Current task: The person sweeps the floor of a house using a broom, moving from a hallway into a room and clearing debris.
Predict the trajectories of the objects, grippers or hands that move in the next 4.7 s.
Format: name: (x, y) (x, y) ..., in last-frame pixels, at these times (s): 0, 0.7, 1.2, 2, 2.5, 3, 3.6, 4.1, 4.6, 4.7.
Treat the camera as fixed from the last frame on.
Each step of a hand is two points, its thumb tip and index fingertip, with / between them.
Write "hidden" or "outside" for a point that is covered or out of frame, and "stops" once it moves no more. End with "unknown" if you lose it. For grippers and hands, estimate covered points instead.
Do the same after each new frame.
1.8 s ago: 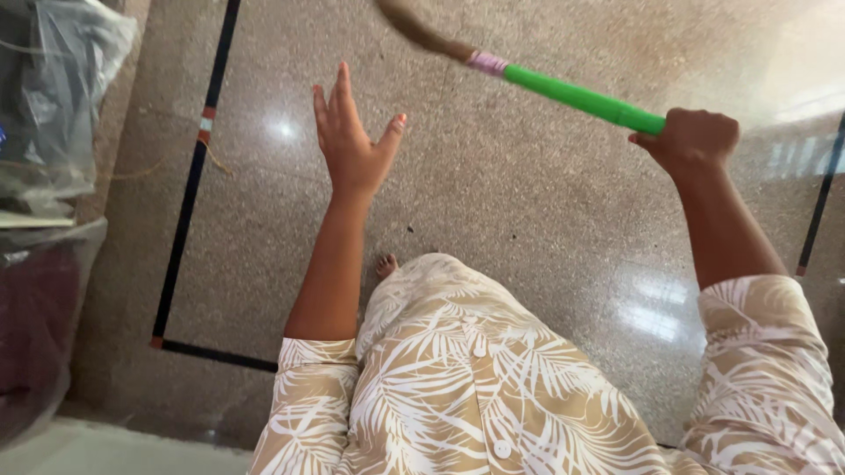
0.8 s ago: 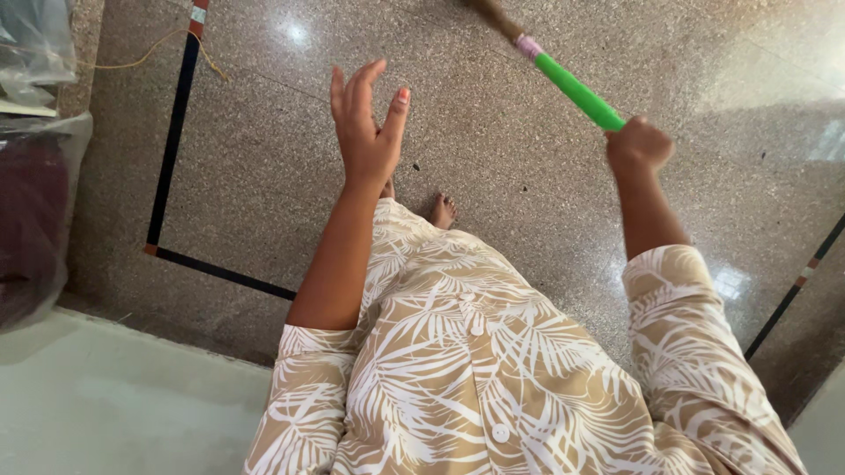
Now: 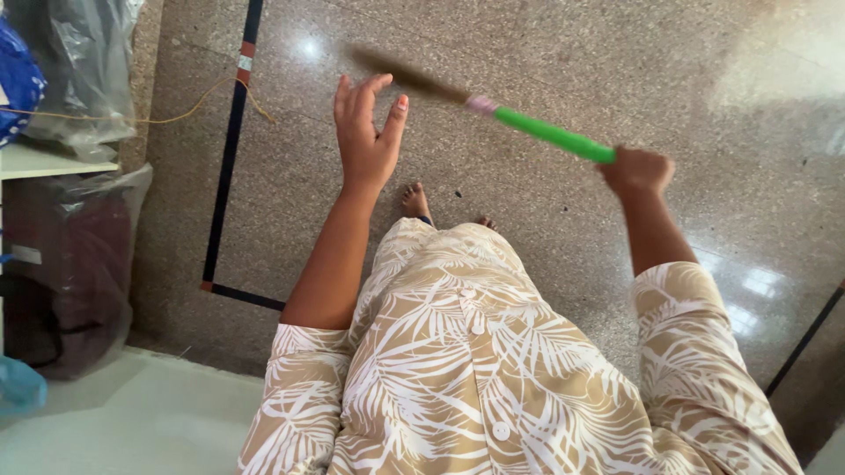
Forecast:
grass broom with green handle: (503, 115) (434, 107) (527, 17) (450, 5) outside outside outside outside outside outside
left hand: (407, 102)/(389, 80) (391, 72)/(377, 51) (403, 8)/outside outside outside outside outside outside outside outside
right hand: (593, 169)/(618, 168) (538, 158)/(566, 150) (590, 97)/(616, 106) (535, 63)/(556, 51) (584, 54)/(606, 63) (502, 35)/(520, 19) (545, 3)/(570, 14) outside outside outside

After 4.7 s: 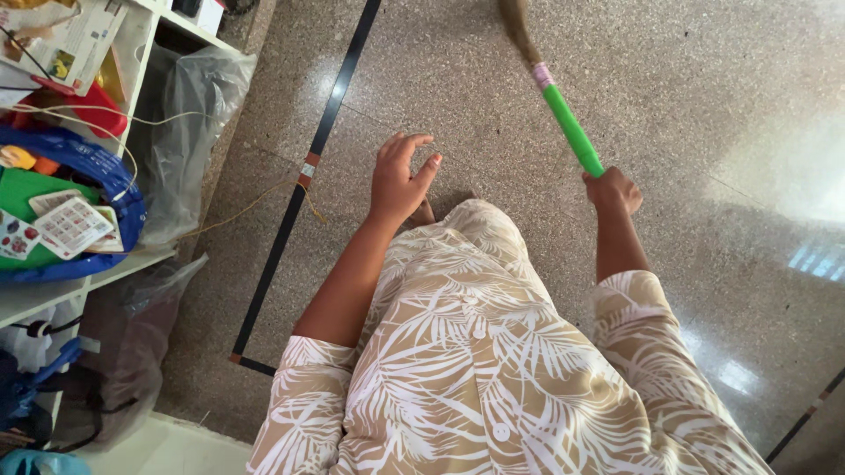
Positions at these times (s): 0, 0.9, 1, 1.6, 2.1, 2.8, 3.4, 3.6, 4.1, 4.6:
grass broom with green handle: (552, 94) (508, 19) (550, 16) (471, 25) outside outside outside outside outside outside
left hand: (440, 158)/(428, 139) (457, 55)/(444, 35) (465, 43)/(452, 22) outside outside outside outside outside outside outside
right hand: (579, 177)/(600, 188) (565, 97)/(586, 103) (592, 98)/(607, 113) (588, 70)/(610, 62) outside (581, 51)/(589, 81) outside/(562, 1) (579, 13)/(595, 31) outside/(611, 21) outside

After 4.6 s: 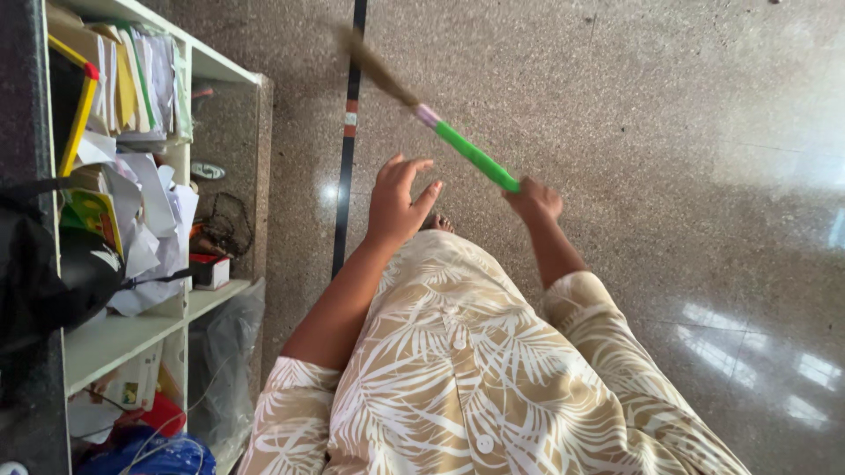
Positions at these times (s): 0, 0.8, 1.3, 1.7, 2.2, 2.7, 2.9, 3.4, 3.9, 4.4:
grass broom with green handle: (442, 128) (412, 98) (460, 84) (429, 53) (361, 76) (479, 40) (444, 17) (415, 35) outside outside
left hand: (440, 186)/(429, 163) (428, 145)/(421, 124) (381, 98)/(376, 79) (374, 88)/(368, 71) (342, 80)/(333, 59) (348, 83)/(341, 65) (358, 75)/(353, 57) (368, 29)/(361, 9) outside outside
right hand: (502, 192)/(520, 195) (481, 188)/(495, 187) (496, 171)/(513, 178) (476, 166)/(495, 174) (442, 118)/(462, 113) (496, 127)/(507, 149) (465, 144)/(481, 150) (469, 117)/(485, 119) (533, 100)/(536, 115) (487, 67)/(501, 69)

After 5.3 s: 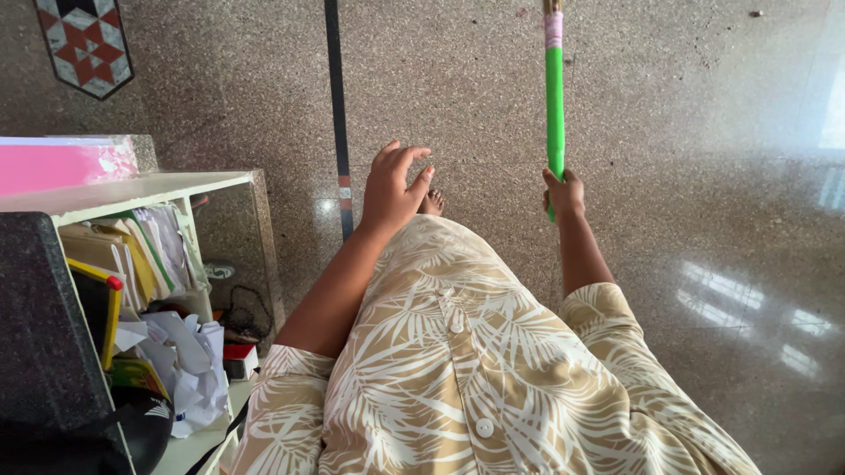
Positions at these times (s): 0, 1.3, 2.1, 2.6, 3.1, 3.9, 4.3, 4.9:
grass broom with green handle: (554, 58) (522, 13) outside outside outside outside outside outside
left hand: (430, 171)/(425, 153) (357, 66)/(351, 47) (322, 63)/(317, 44) (338, 41)/(333, 21) outside outside outside outside
right hand: (546, 172)/(553, 174) (510, 130)/(518, 136) (447, 75)/(463, 77) (493, 108)/(510, 110) (425, 31)/(440, 23) (578, 2)/(581, 21) (495, 64)/(504, 60) (525, 52)/(540, 66)

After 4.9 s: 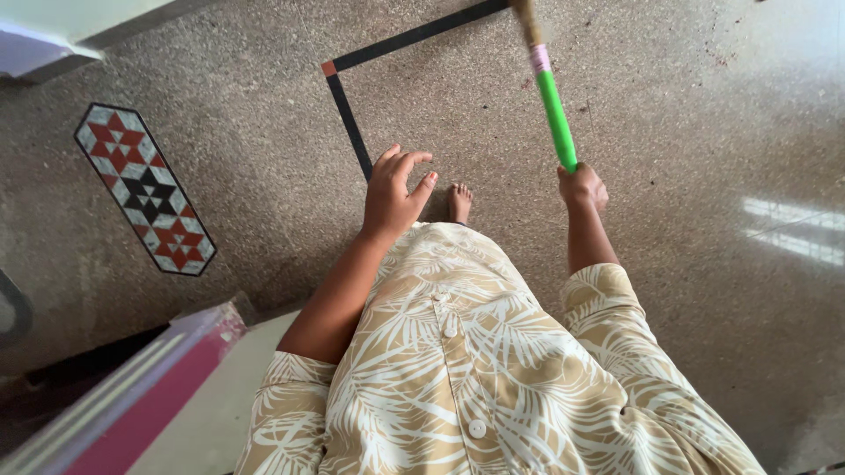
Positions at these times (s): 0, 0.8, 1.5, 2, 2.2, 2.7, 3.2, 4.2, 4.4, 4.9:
grass broom with green handle: (544, 79) (420, 75) outside (561, 13) (587, 41) (597, 33) (428, 161) (502, 118) (477, 169) (599, 144)
left hand: (433, 176)/(427, 159) (394, 145)/(388, 127) (480, 98)/(475, 77) (503, 90)/(501, 70) (497, 95)/(495, 75) (460, 117)/(459, 97) (410, 167)/(410, 147) (451, 191)/(452, 174) (473, 193)/(474, 176) (490, 202)/(491, 185)
right hand: (559, 168)/(575, 171) (493, 147)/(509, 143) (656, 84)/(676, 98) (588, 122)/(602, 123) (597, 143)/(608, 146) (580, 167)/(600, 168) (523, 218)/(536, 209) (558, 230)/(572, 237) (553, 241)/(575, 241) (631, 236)/(644, 245)

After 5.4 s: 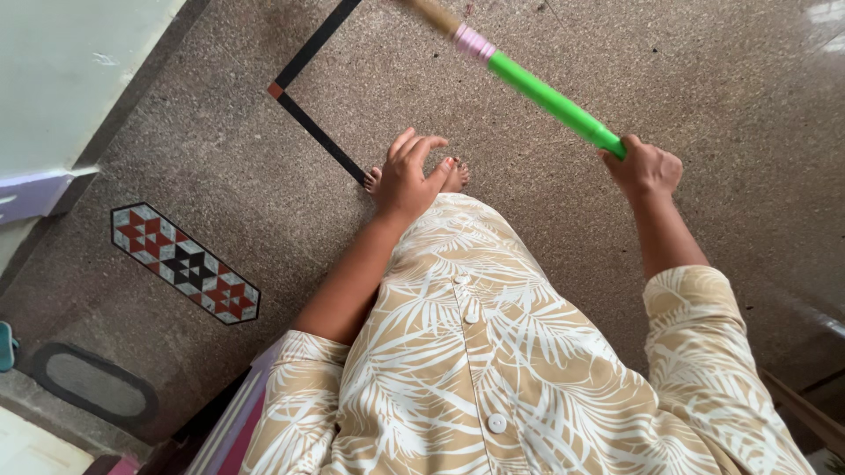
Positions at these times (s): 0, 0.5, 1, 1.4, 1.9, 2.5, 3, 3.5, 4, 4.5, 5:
grass broom with green handle: (499, 62) (534, 135) (614, 18) (514, 101) (591, 137) (573, 82) (537, 112) (534, 81) (484, 66) (469, 42) outside
left hand: (449, 161)/(443, 144) (456, 170)/(448, 148) (459, 164)/(452, 143) (454, 164)/(447, 144) (429, 152)/(419, 135) (414, 146)/(402, 128) (394, 139)/(383, 122) (394, 142)/(382, 125) (362, 120)/(350, 103) (314, 78)/(303, 60) (281, 78)/(272, 61)
right hand: (602, 155)/(619, 154) (647, 171)/(685, 171) (663, 124)/(683, 131) (638, 159)/(672, 162) (721, 186)/(757, 185) (704, 163)/(741, 170) (651, 160)/(692, 167) (663, 148)/(704, 156) (580, 127)/(615, 138) (573, 124)/(609, 141) (549, 80)/(576, 97)

